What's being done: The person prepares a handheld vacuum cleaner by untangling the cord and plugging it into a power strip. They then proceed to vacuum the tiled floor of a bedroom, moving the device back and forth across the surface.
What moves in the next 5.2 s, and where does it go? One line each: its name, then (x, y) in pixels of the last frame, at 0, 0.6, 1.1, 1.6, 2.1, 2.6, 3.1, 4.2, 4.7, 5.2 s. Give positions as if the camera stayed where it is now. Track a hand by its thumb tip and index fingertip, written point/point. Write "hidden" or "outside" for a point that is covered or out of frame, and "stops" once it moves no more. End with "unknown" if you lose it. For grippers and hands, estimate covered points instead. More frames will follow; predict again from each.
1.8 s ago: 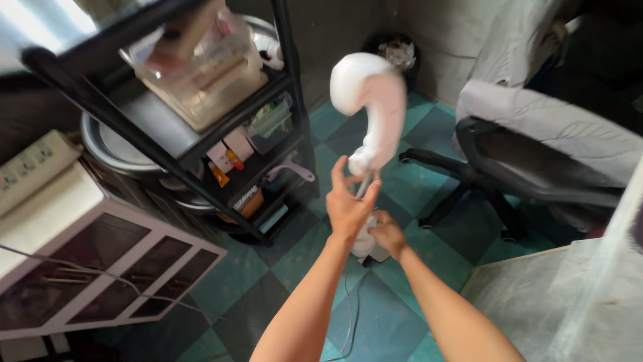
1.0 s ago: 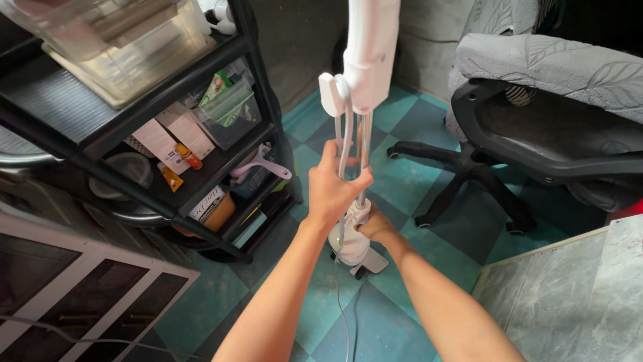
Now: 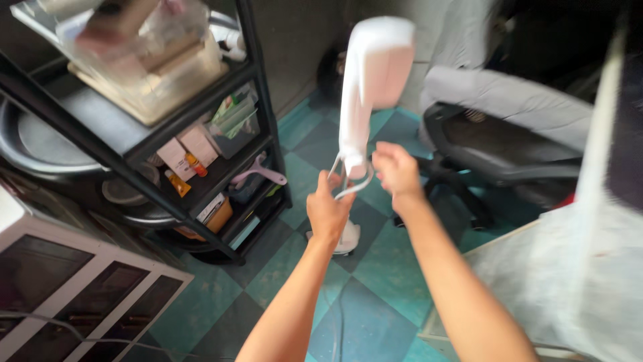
white stick vacuum cleaner: (352, 166) (389, 200) (405, 248) (363, 227) (363, 141) (362, 101) (363, 99) (333, 113) (349, 166) (339, 137)
grey power cord: (347, 192) (384, 255) (302, 241) (282, 253) (304, 189) (308, 148) (306, 141) (280, 146) (262, 173) (280, 170)
left hand: (353, 189)/(337, 180) (416, 242)/(398, 232) (301, 202)/(320, 211) (278, 212)/(294, 220) (302, 167)/(311, 171) (307, 138)/(319, 141) (305, 118)/(319, 128) (275, 117)/(289, 122) (262, 138)/(279, 141) (283, 143)/(295, 147)
right hand: (387, 164)/(380, 151) (390, 151)/(384, 162) (412, 233)/(410, 235) (373, 281)/(373, 263) (360, 160)/(368, 164) (372, 113)/(373, 127) (375, 101)/(381, 115) (341, 126)/(343, 136) (357, 191)/(358, 202) (338, 148)/(340, 161)

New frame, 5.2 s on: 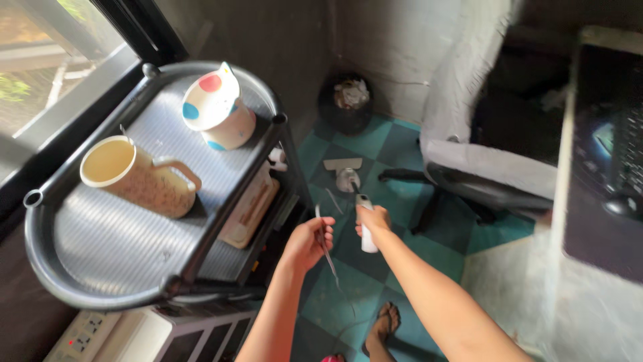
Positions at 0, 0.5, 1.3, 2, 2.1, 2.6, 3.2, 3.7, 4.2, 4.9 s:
white stick vacuum cleaner: (358, 195) (385, 177) (396, 156) (385, 136) (392, 145) (382, 140) (392, 140) (391, 149) (406, 210) (391, 266)
grey power cord: (323, 241) (337, 198) (347, 154) (327, 142) (330, 142) (338, 140) (345, 144) (352, 152) (365, 207) (339, 272)
left hand: (321, 219)/(331, 221) (333, 176)/(346, 175) (344, 135)/(350, 133) (324, 130)/(332, 127) (328, 126)/(336, 125) (334, 122)/(345, 121) (344, 132)/(353, 133) (350, 139)/(360, 140) (361, 183)/(370, 182) (340, 254)/(352, 256)
right hand: (359, 205)/(361, 213) (401, 195)/(401, 197) (415, 171)/(421, 170) (385, 154)/(386, 160) (396, 174)/(401, 181) (370, 158)/(368, 163) (390, 170)/(396, 163) (387, 180)/(391, 167) (431, 257)/(425, 228) (378, 298)/(396, 283)

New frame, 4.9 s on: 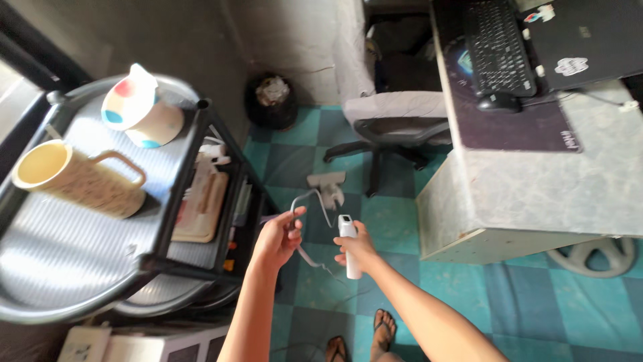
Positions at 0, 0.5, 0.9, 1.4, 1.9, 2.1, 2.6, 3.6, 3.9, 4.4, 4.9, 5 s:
white stick vacuum cleaner: (341, 212) (381, 231) (370, 212) (352, 209) (368, 180) (361, 186) (362, 173) (374, 209) (407, 240) (440, 276) (445, 300) (442, 292)
grey power cord: (295, 229) (309, 233) (296, 224) (283, 219) (312, 211) (312, 208) (315, 204) (337, 216) (352, 234) (390, 263) (411, 295) (399, 297)
left hand: (290, 213)/(302, 212) (306, 211)/(317, 209) (293, 206)/(304, 204) (278, 201)/(290, 198) (308, 199)/(320, 198) (309, 197)/(321, 195) (311, 191)/(323, 191) (333, 196)/(343, 201) (352, 212)/(364, 218) (405, 254)/(403, 257) (422, 271)/(424, 273) (402, 268)/(407, 269)
right hand: (338, 241)/(350, 226) (398, 253)/(405, 246) (382, 238)/(392, 228) (341, 236)/(358, 226) (372, 209)/(385, 189) (360, 224)/(374, 206) (360, 205)/(372, 191) (391, 254)/(390, 233) (442, 290)/(432, 264) (480, 325)/(472, 300) (452, 349)/(457, 325) (451, 345)/(454, 319)

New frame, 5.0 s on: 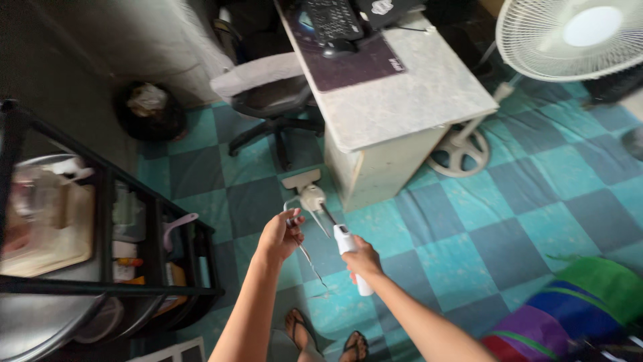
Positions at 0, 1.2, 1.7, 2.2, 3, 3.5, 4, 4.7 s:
white stick vacuum cleaner: (331, 218) (326, 224) (295, 210) (304, 214) (250, 205) (236, 182) (241, 161) (218, 157)
grey power cord: (297, 236) (278, 236) (241, 244) (278, 227) (242, 238) (218, 218) (213, 203) (194, 200)
left hand: (292, 212)/(297, 212) (272, 216)/(275, 210) (238, 228)/(244, 222) (281, 206)/(283, 204) (234, 218)/(240, 212) (201, 205)/(210, 204) (195, 196)/(200, 190) (173, 190)/(180, 183)
right hand: (346, 255)/(347, 235) (328, 249)/(332, 250) (289, 232)/(292, 234) (308, 223)/(316, 232) (257, 220)/(261, 220) (259, 214)/(261, 206) (273, 172)/(269, 169) (247, 168)/(245, 166)

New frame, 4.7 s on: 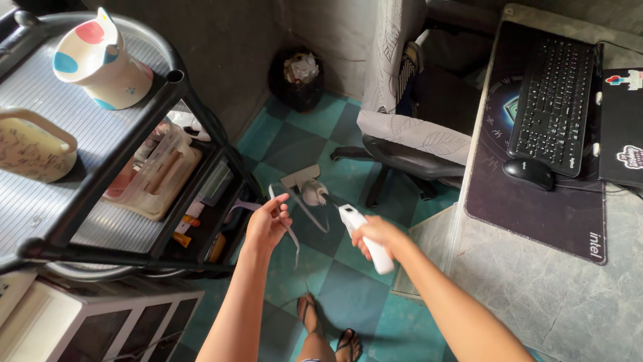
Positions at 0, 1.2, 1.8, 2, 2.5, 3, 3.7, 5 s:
white stick vacuum cleaner: (336, 204) (298, 167) (312, 192) (331, 231) (353, 263) outside (382, 337) outside
grey power cord: (284, 221) (262, 205) (248, 255) (258, 291) outside outside outside outside
left hand: (275, 199)/(285, 197) (256, 186)/(269, 187) (238, 244)/(251, 237) (246, 272)/(257, 264) (267, 345)/(278, 331) outside outside outside
right hand: (353, 241)/(353, 233) (312, 209)/(316, 200) (330, 211)/(333, 197) (349, 256)/(352, 235) (383, 301)/(373, 273) outside outside/(427, 354) outside

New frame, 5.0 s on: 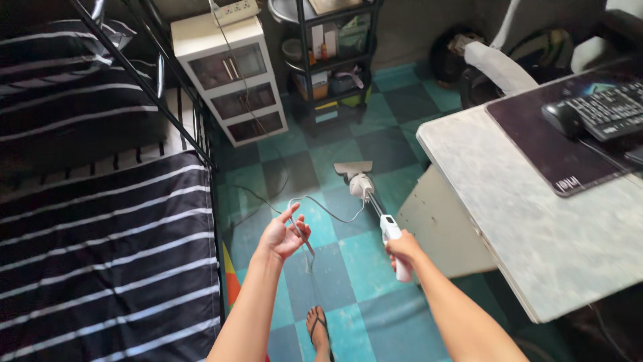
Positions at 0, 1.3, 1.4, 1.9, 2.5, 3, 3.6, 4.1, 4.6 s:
white stick vacuum cleaner: (376, 206) (345, 165) (341, 162) (309, 138) (288, 136) (283, 140) (277, 138) (273, 137) (260, 141)
grey power cord: (295, 224) (300, 167) (294, 168) (259, 157) (255, 154) (251, 156) (230, 157) (237, 160) (231, 173)
left hand: (291, 209)/(297, 205) (288, 151)/(291, 149) (281, 152)/(286, 150) (249, 146)/(262, 144) (246, 143)/(258, 141) (243, 145)/(257, 147) (219, 143)/(231, 140) (228, 147)/(239, 143) (215, 159)/(227, 157)
right hand: (386, 250)/(388, 245) (379, 194)/(376, 187) (373, 194)/(371, 187) (331, 168)/(332, 166) (311, 166)/(313, 160) (300, 171)/(301, 164) (298, 169)/(299, 162) (303, 159)/(303, 154) (272, 151)/(275, 154)

